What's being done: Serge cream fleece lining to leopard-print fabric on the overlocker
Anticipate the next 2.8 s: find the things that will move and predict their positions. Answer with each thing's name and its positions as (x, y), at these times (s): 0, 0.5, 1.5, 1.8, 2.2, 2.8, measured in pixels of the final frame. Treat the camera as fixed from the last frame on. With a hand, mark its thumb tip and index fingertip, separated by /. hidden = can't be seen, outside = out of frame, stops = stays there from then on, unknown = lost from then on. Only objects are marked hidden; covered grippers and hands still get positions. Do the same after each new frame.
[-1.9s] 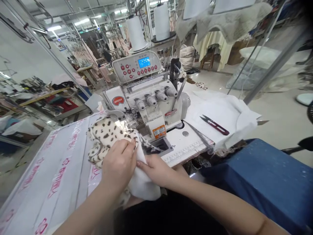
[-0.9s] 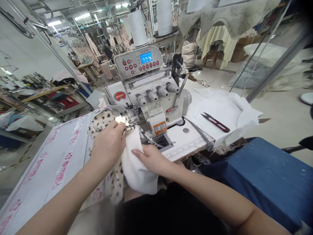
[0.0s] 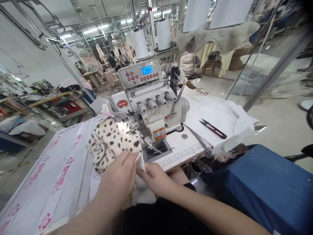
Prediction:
leopard-print hood with cream lining and ears: (120, 147) (117, 144) (116, 162) (118, 169) (118, 173) (118, 172)
left hand: (136, 161)/(140, 156) (135, 158)/(140, 151) (102, 208)/(106, 208) (143, 229)/(142, 215) outside outside
right hand: (136, 171)/(135, 176) (139, 162)/(141, 170) (137, 214)/(136, 216) (145, 228)/(139, 207) outside outside

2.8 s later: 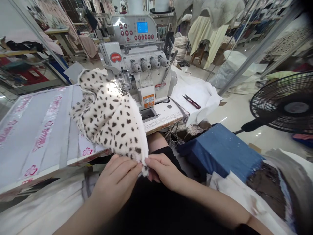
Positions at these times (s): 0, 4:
leopard-print hood with cream lining and ears: (112, 119) (97, 92)
left hand: (134, 169)/(143, 168) (93, 100)/(94, 101)
right hand: (144, 158)/(148, 175) (137, 105)/(128, 99)

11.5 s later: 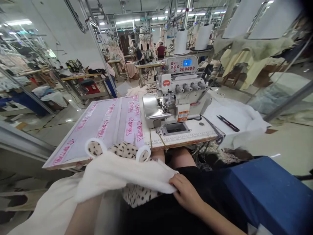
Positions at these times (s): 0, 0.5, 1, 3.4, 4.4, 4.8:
leopard-print hood with cream lining and ears: (125, 173) (131, 186) (147, 169) (144, 151) (146, 148) (162, 171)
right hand: (178, 189)/(170, 186) (181, 160)/(174, 157) (163, 148)/(158, 154) (155, 159)/(155, 159) (161, 166)/(161, 167) (230, 202)/(226, 201)

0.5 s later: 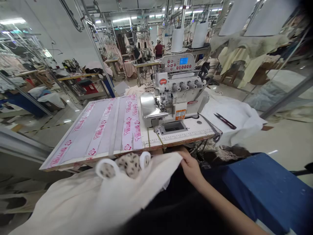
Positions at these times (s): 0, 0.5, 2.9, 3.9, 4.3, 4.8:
leopard-print hood with cream lining and ears: (130, 185) hidden (152, 156) (165, 136) (157, 189) (157, 189)
cream fleece panel: hidden hidden hidden (309, 231) (309, 231) outside
right hand: (179, 159)/(172, 155) (156, 147)/(151, 152) (152, 158)/(153, 158) (159, 165)/(159, 165) (227, 198)/(224, 197) outside

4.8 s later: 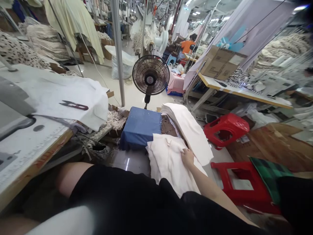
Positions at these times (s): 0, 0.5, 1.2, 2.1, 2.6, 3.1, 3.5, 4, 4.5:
cream fleece panel: (174, 163) (142, 181) hidden hidden hidden hidden hidden hidden hidden
right hand: (181, 150)/(183, 149) (120, 160)/(122, 161) (33, 170)/(33, 167) unknown

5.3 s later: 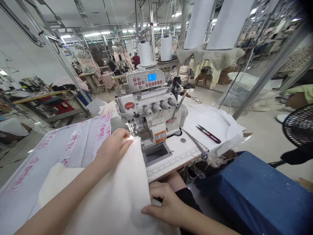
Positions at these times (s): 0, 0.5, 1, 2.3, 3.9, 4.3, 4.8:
leopard-print hood with cream lining and ears: hidden hidden hidden hidden (113, 227) (127, 214) (127, 208)
cream fleece panel: (112, 196) (115, 199) (116, 197) (119, 192) (81, 167) (93, 148) (95, 145)
left hand: (130, 139)/(128, 139) (136, 150)/(140, 139) (136, 147)/(139, 137) (122, 142)/(122, 145) (54, 168)/(56, 154) (99, 165)/(90, 152) (97, 139)/(99, 134)
right hand: (141, 213)/(153, 211) (145, 208)/(158, 207) (142, 195)/(151, 199) (153, 219)/(170, 220) outside/(107, 234) outside outside

